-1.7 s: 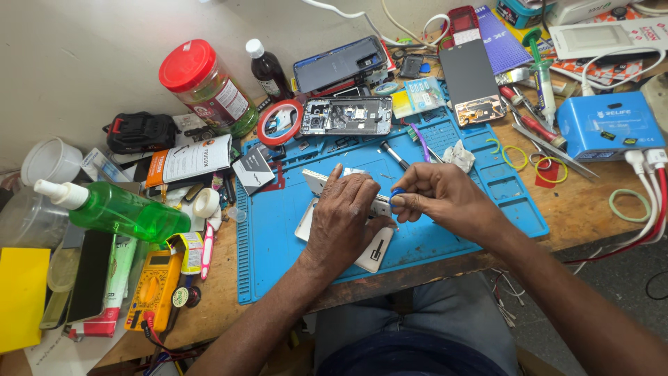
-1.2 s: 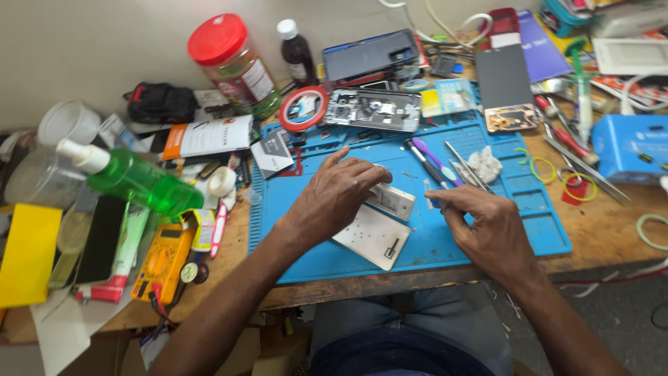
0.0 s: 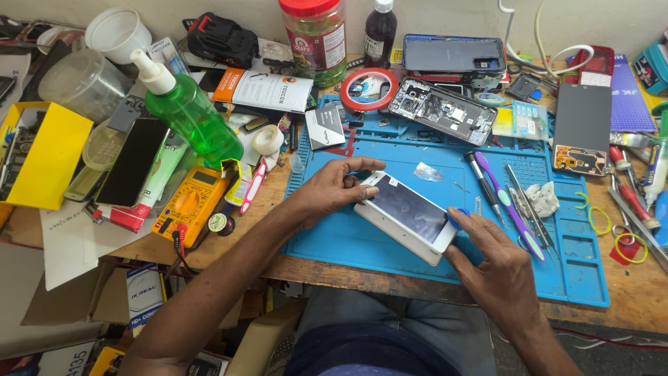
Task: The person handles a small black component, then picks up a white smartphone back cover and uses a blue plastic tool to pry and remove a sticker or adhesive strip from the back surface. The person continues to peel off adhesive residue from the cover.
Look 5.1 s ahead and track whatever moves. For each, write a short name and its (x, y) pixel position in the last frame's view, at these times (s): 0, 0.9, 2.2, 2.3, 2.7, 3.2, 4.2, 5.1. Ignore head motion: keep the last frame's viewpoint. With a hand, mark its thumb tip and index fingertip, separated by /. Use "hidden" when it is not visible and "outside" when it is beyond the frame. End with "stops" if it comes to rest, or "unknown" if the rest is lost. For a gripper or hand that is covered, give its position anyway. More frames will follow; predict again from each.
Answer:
white smartphone body: (409, 212) (432, 187) (428, 196) (427, 197) (427, 204) (423, 201) (409, 216) (416, 228)
white phone back cover: (398, 230) (398, 230) (398, 230) (398, 230) (398, 230) (384, 225) (367, 213) (374, 204)
blue plastic pry pick: (457, 217) hidden (476, 193) (475, 194) (475, 208) (470, 199) (412, 159) (460, 176)
left hand: (379, 193)/(385, 169) (386, 173)/(398, 156) (390, 176)/(399, 160) (390, 175)/(399, 160) (367, 258)/(358, 178) (398, 283)/(372, 195) (393, 269)/(404, 232) (382, 268)/(395, 231)
right hand: (447, 249)/(452, 212) (461, 216)/(479, 186) (435, 235)/(470, 193) (434, 236)/(468, 195) (429, 247)/(469, 206) (427, 238)/(465, 198) (415, 194)/(406, 162) (449, 209)/(451, 178)

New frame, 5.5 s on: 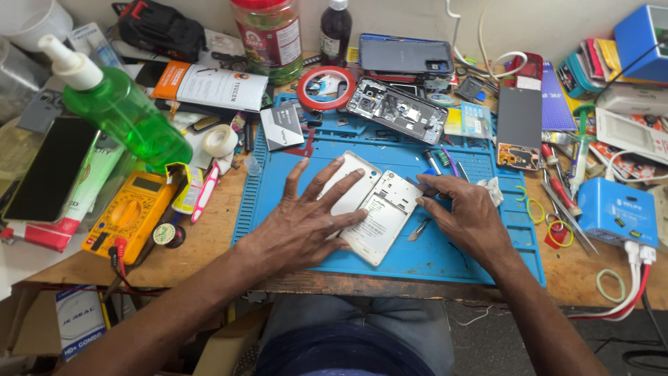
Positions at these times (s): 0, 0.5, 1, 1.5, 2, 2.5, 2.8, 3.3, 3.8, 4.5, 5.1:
white smartphone body: (381, 218) (376, 222) (364, 210) (360, 209) (362, 213) (362, 215) (362, 217) (358, 219) (355, 223) stops
blue plastic pry pick: (429, 174) (426, 199) (434, 216) (433, 223) (424, 225) (412, 219) (414, 221) (416, 236) (410, 236) stops
left hand: (347, 248)/(363, 216) (351, 268)/(353, 213) (387, 242)/(389, 198) (382, 230)/(380, 203) (379, 225)/(392, 197) (376, 228)/(392, 199) (378, 229)/(391, 201) (363, 241)/(385, 217) (363, 241)/(382, 220) (362, 240)/(380, 224) (360, 240)/(377, 225)
right hand: (420, 203)/(419, 179) (419, 224)/(417, 203) (432, 224)/(431, 207) (431, 234)/(435, 209) (424, 236)/(427, 211) (415, 231)/(417, 204) (419, 232)/(419, 208) (421, 244)/(420, 236) (416, 242)/(418, 236) (417, 242)/(417, 234) (421, 245)/(419, 235)

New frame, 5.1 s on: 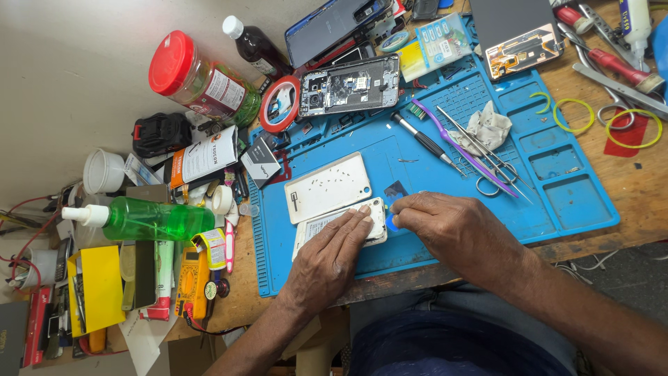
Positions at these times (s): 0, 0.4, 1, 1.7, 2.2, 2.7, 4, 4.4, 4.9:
white smartphone body: (339, 230) (341, 230) (342, 231) (343, 232) (344, 231) (344, 231) (348, 222) (353, 222) (332, 232)
blue plastic pry pick: (392, 222) (395, 224) (394, 225) (396, 223) (395, 223) (395, 194) (439, 182) stops
left hand: (358, 241)/(366, 221) (357, 241)/(366, 220) (359, 241)/(368, 222) (357, 240)/(369, 220) (357, 242)/(369, 222) (357, 242)/(369, 219) (350, 257)/(336, 221) (335, 255)/(319, 226) (344, 262)/(340, 230)
right hand: (413, 228)/(401, 220) (415, 227)/(404, 220) (414, 226)/(403, 220) (405, 223)/(408, 219) (413, 225)/(405, 223) (402, 219)/(401, 212) (445, 189)/(435, 171) (405, 241)/(385, 184) (370, 267)/(369, 215)

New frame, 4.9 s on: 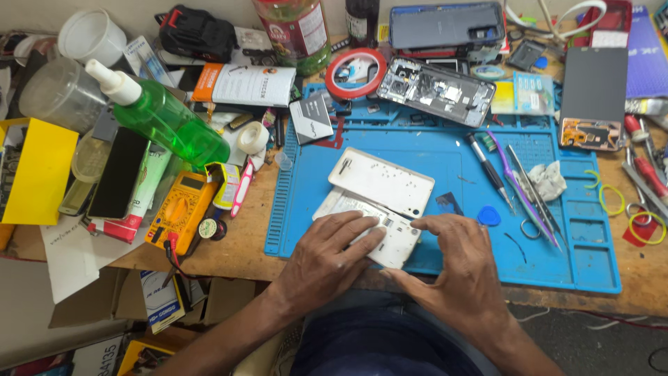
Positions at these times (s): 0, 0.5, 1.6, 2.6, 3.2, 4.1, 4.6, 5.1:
white smartphone body: (367, 227) (365, 224) (374, 211) (370, 210) (369, 213) (366, 213) (369, 210) (365, 207)
left hand: (366, 260)/(381, 229) (366, 248)/(388, 231) (386, 236)/(412, 218) (395, 241)/(403, 229) (388, 240)/(397, 233) (387, 238)/(396, 233) (381, 239)/(388, 227) (394, 245)/(389, 228)
right hand: (391, 274)/(416, 225) (430, 261)/(413, 245) (418, 249)/(415, 232) (419, 250)/(409, 235) (414, 249)/(408, 241) (407, 250)/(406, 239) (522, 202)/(513, 187) (509, 229)/(490, 210)

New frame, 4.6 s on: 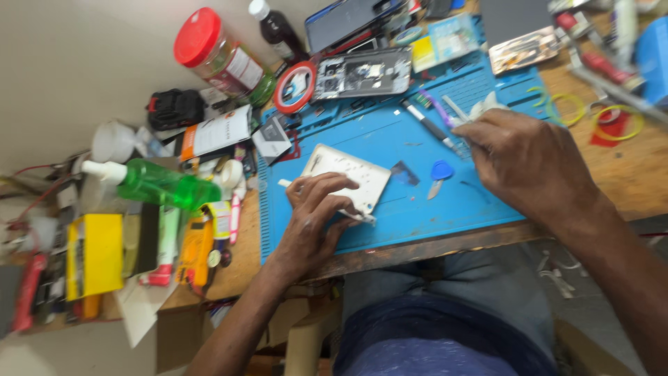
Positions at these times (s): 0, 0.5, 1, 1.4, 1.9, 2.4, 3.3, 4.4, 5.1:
small metal blade: (434, 190) (434, 190) (425, 198) (418, 205) (408, 213) (377, 227) (371, 225) (375, 226) (379, 223)
left hand: (351, 225)/(348, 213) (359, 227)/(349, 213) (362, 226)/(356, 215) (359, 226)/(354, 220) (357, 227)/(353, 223) (360, 226)/(351, 224) (361, 226)/(351, 224) (365, 220)/(356, 222) (364, 220)/(359, 210)
right hand: (473, 144)/(460, 134) (464, 176)/(440, 165) (444, 203)/(434, 198) (424, 194)/(418, 186) (408, 222)/(403, 209) (389, 238)/(388, 231) (386, 237)/(381, 229) (372, 240)/(381, 246) (387, 234)/(392, 228)

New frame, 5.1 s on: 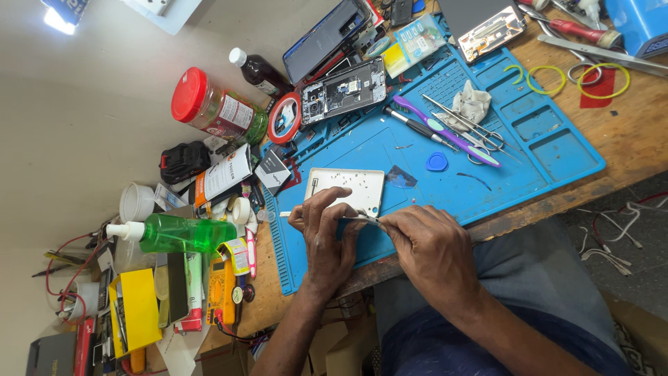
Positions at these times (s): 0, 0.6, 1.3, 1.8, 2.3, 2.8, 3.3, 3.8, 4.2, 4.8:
left hand: (361, 221)/(353, 212) (364, 223)/(351, 218) (362, 222)/(350, 218) (363, 224)/(351, 218) (365, 222)/(352, 217) (371, 231)/(351, 223) (367, 230)/(359, 228) (309, 224)/(292, 200) (312, 229)/(298, 202) (314, 220)/(303, 196)
right hand: (384, 229)/(387, 222) (381, 233)/(380, 223) (373, 236)/(379, 234) (377, 236)/(382, 235) (381, 237)/(383, 230) (392, 219)/(377, 206) (372, 218)/(355, 205) (381, 223)/(362, 210) (382, 224)/(357, 213) (327, 224)/(313, 213)

